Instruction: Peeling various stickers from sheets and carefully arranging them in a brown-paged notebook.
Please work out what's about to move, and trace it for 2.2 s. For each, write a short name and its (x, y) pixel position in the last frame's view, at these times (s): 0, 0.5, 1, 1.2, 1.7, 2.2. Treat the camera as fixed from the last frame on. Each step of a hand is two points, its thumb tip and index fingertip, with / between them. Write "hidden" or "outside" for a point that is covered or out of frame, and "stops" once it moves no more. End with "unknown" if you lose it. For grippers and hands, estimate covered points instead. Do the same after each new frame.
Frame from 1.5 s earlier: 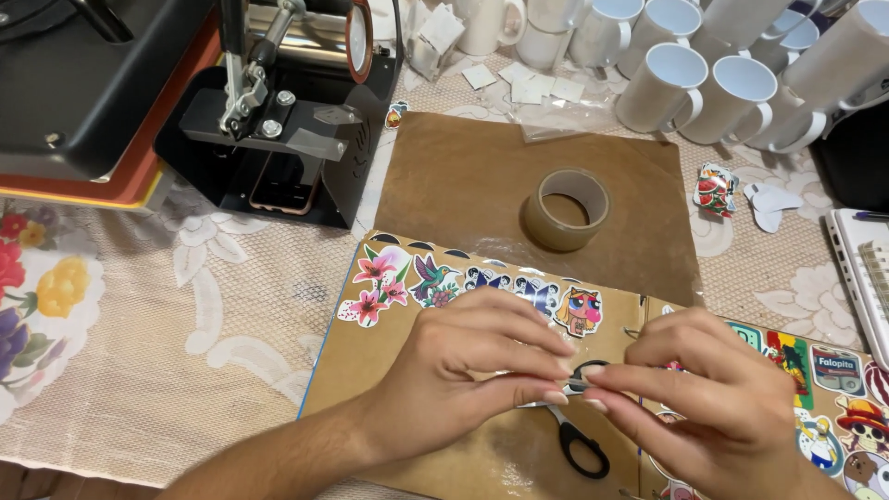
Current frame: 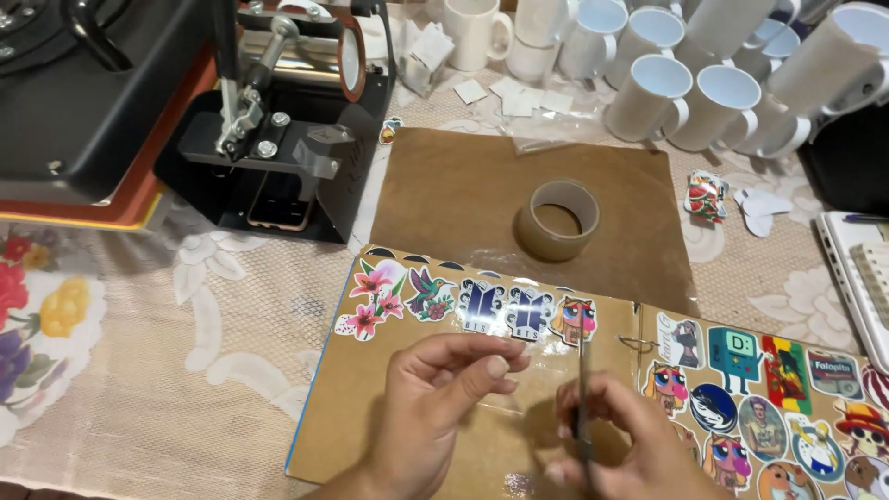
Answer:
black-handled scissors: (585, 414) (564, 414) (558, 388) (555, 393) (548, 403) (542, 389)
small piece of clear tape: (539, 357) (537, 364) (498, 339) (509, 323) (484, 326) (467, 324)
left hand: (504, 363)/(510, 350) (527, 367)/(528, 358) (508, 373)/(493, 340) (521, 349)/(512, 328) (482, 348)/(461, 308) (466, 343)/(445, 305)
right hand: (555, 459)/(561, 412) (518, 455)/(554, 441) (549, 400)/(568, 396) (549, 386)/(568, 391) (600, 413)/(564, 369) (725, 201)/(752, 221)

